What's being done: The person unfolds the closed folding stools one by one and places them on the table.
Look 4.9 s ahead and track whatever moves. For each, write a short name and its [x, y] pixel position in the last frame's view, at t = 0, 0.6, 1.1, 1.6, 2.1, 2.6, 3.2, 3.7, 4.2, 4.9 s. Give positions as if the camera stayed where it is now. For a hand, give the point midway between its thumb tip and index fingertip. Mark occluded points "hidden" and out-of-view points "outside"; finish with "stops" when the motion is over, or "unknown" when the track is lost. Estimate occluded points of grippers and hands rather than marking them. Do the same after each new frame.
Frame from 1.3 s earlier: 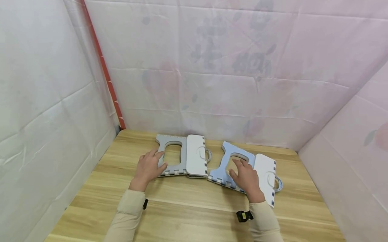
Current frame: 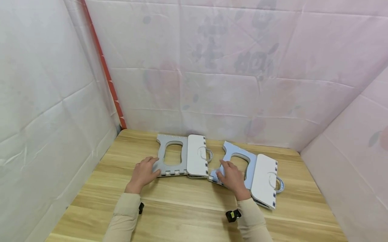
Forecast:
right hand: [225, 168] [217, 167] [213, 164] [211, 162] [210, 162] [208, 164] [208, 164] [207, 163] [211, 159] [215, 157]

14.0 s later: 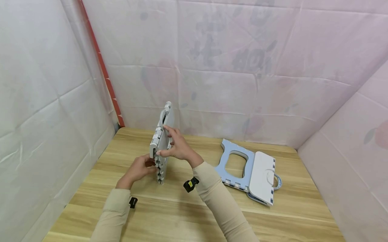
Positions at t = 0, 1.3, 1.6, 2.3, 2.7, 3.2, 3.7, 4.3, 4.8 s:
right hand: [165, 140] [170, 147] [167, 154] [164, 161] [165, 162] [168, 163] [171, 164] [176, 163] [177, 163]

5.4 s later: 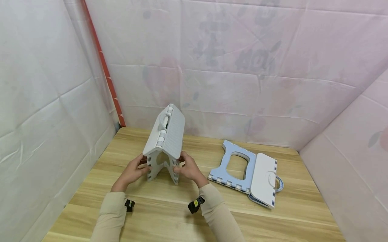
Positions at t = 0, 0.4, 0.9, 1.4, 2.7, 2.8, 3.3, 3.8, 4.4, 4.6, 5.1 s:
left hand: [155, 163] [153, 163] [152, 162] [152, 161] [151, 160] [151, 160] [150, 156] [146, 153] [147, 150] [149, 150] [154, 149]
right hand: [179, 164] [180, 164] [181, 163] [183, 162] [184, 162] [184, 162] [187, 154] [189, 150] [187, 146] [185, 145] [178, 144]

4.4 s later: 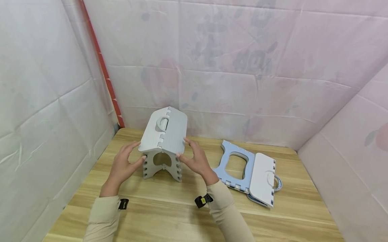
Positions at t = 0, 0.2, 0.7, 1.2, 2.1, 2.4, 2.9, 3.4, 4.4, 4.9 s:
left hand: [146, 152] [148, 152] [153, 151] [158, 149] [159, 148] [159, 148] [160, 149] [160, 150] [156, 147] [157, 149]
right hand: [186, 147] [184, 146] [177, 146] [171, 148] [171, 148] [171, 147] [171, 148] [171, 148] [174, 146] [177, 147]

